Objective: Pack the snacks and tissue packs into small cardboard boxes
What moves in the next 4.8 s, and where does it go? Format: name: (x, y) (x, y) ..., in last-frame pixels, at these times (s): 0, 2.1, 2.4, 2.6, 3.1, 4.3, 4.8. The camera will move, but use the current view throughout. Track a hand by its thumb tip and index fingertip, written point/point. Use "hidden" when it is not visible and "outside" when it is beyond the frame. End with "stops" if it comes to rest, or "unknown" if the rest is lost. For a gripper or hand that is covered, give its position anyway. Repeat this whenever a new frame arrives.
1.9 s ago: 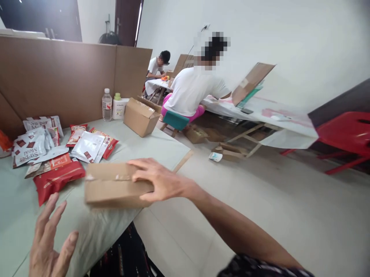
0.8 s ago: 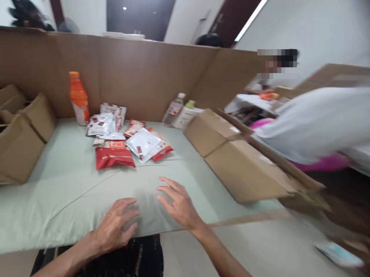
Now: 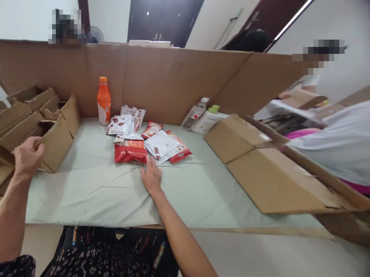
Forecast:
small cardboard box with torn flaps: (46, 142) hidden hidden hidden (121, 173) hidden hidden
large red snack bag: (131, 153) (131, 153) (131, 153) (131, 153) (164, 183) (197, 173) (193, 155)
right hand: (143, 168)/(146, 156) (187, 143)/(188, 143) (179, 142)/(181, 144) (191, 147)/(191, 148) (169, 184)/(172, 183) (202, 167)/(203, 164) (201, 153)/(203, 150)

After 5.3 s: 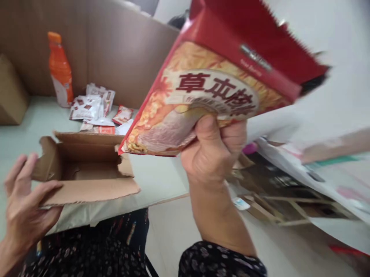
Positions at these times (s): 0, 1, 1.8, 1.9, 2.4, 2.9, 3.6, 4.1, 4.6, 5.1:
small cardboard box with torn flaps: hidden (94, 177) (99, 174) (100, 175) (102, 176) (102, 176) (94, 175) (95, 177) (96, 178) (100, 179)
large red snack bag: (214, 85) (100, 179) (105, 173) stops
white Super Meal pouch: (124, 128) (124, 128) (130, 128) (149, 119) (95, 162) (98, 154) (97, 162) (97, 167) stops
right hand: (190, 123)/(185, 103) (104, 169)/(97, 171) (141, 128)/(137, 131) (156, 117)/(150, 122) (115, 158)/(104, 161) (121, 151)/(115, 157) (90, 169)/(87, 168) (134, 136)/(137, 133) (132, 130)/(133, 132) unknown

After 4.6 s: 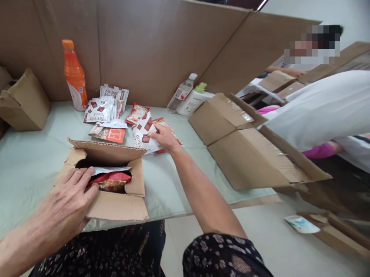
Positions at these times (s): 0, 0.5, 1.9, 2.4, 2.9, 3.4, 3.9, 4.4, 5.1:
small cardboard box with torn flaps: (107, 182) (110, 183) (100, 174) (97, 169) (116, 177) (219, 159) (206, 113) (198, 121) (198, 121)
large red snack bag: (165, 129) (165, 129) (165, 129) (165, 129) (165, 129) (165, 129) (165, 129) (165, 129) (132, 131)
left hand: (83, 206)/(95, 190) (89, 208)/(96, 190) (75, 177)/(68, 150) (76, 173)/(85, 154) (90, 178)/(99, 160) (132, 178)/(135, 167) (132, 180)/(136, 171) (137, 193)/(137, 177) (44, 119)/(36, 104)

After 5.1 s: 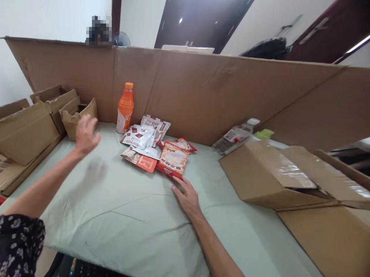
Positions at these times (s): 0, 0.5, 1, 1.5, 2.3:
small brown cardboard box: (76, 120) (91, 129) (145, 217) (158, 224) (146, 232)
large red snack bag: (172, 161) (175, 159) (177, 160) (209, 203) (145, 194)
left hand: (99, 133)/(97, 120) (75, 133)/(73, 131) (88, 209)/(99, 223) (98, 227)/(113, 230) (111, 226)/(115, 235)
right hand: (173, 185)/(172, 177) (176, 180)/(173, 178) (178, 169)/(178, 169) (225, 202)/(223, 213) (185, 220)/(174, 224)

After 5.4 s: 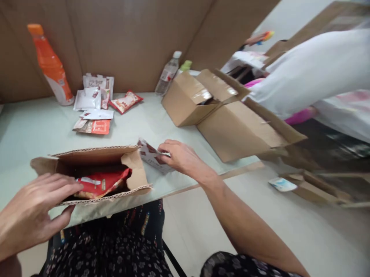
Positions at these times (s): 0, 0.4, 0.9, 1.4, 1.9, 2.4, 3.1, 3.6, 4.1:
small brown cardboard box: (95, 175) (98, 179) (94, 181) (103, 186) (97, 176) (95, 176) (94, 178) (93, 178) (94, 185)
white Super Meal pouch: (153, 156) (214, 102) (90, 164) (86, 177) (81, 173) (90, 175) (94, 178) stops
white Super Meal pouch: (97, 115) (97, 115) (97, 115) (97, 115) (97, 115) (97, 115) (97, 115) (96, 101) (92, 165)
left hand: (67, 204)/(85, 191) (71, 203)/(84, 199) (66, 207)/(72, 212) (71, 212)/(70, 215) (70, 207)/(74, 212) (70, 204)/(76, 209) (64, 203)/(69, 205) (65, 203)/(73, 202) (64, 207)/(68, 209)
right hand: (159, 155)/(157, 156) (189, 129)/(191, 136) (118, 159)/(119, 168) (101, 174)/(98, 176) (100, 175)/(97, 175) (110, 173)/(104, 178) (105, 119)/(99, 115) (108, 105)/(103, 107) (118, 157)/(104, 165)

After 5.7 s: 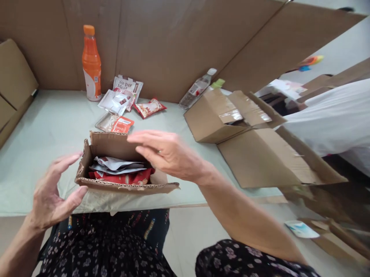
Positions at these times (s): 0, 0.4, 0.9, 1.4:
small brown cardboard box: (119, 164) (127, 168) (119, 167) (122, 166)
right hand: (133, 149)/(120, 147) (143, 160)/(130, 156) (142, 193)/(131, 162) (146, 186)/(133, 167)

